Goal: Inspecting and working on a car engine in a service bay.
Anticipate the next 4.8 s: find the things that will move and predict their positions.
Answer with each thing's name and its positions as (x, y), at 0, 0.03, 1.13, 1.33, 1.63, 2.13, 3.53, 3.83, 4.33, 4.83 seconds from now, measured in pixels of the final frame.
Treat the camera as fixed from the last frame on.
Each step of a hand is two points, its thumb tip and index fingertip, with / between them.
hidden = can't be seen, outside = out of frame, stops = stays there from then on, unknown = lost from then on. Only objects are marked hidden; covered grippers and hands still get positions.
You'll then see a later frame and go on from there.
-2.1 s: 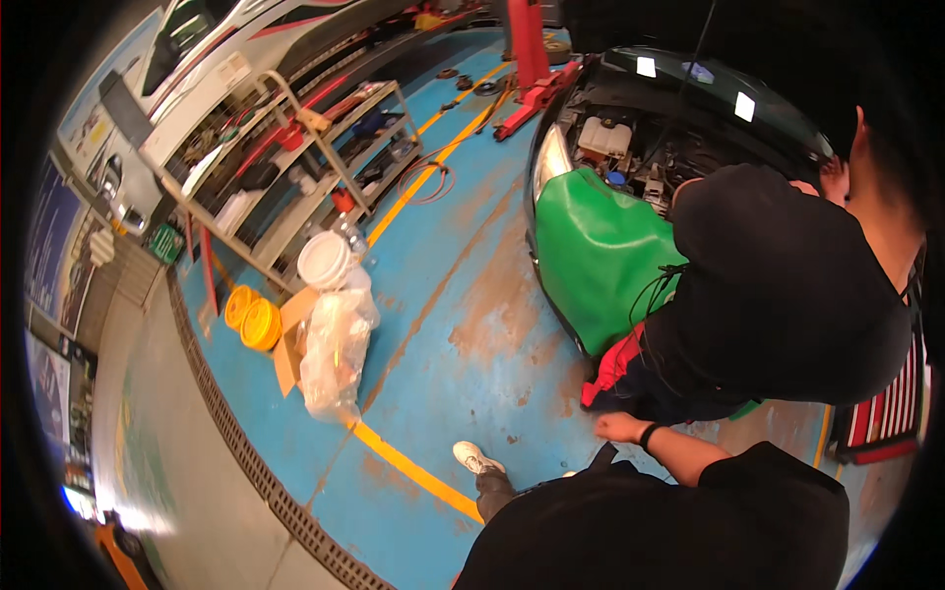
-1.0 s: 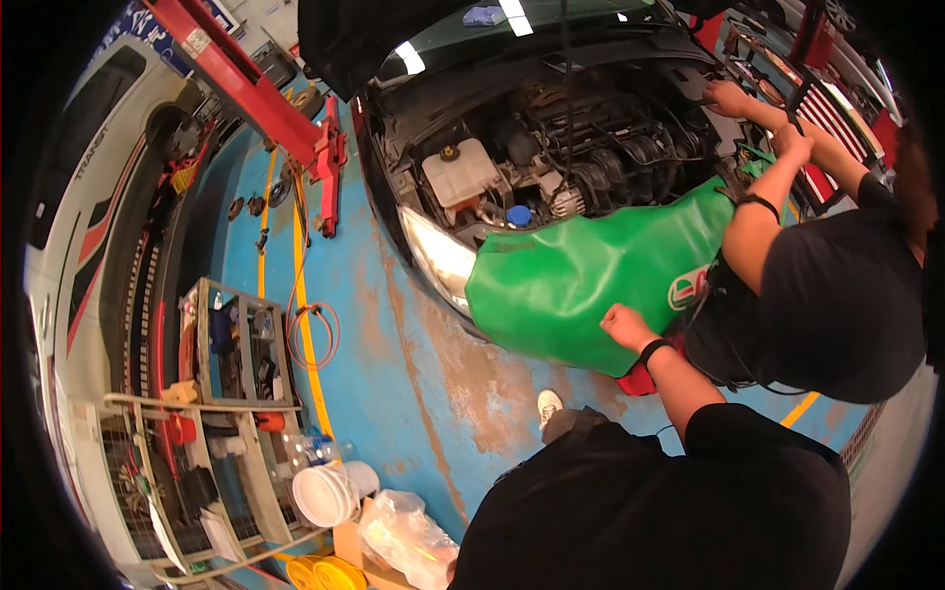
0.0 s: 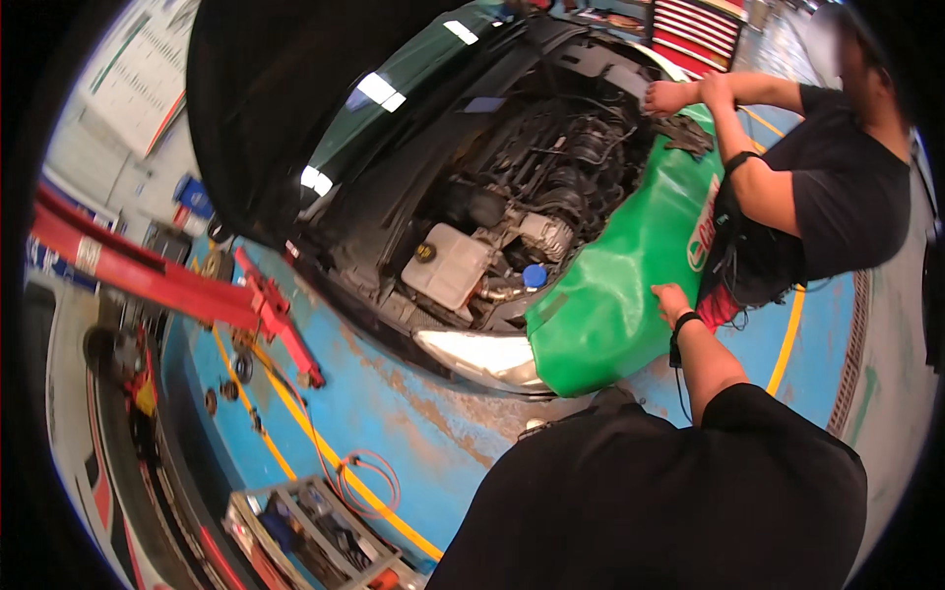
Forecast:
right hand: (649, 289)/(653, 292) (644, 291)/(648, 295) (606, 301)/(620, 310) (614, 306)/(621, 314) (616, 307)/(623, 314) (610, 311)/(624, 314) (602, 314)/(623, 314) unknown

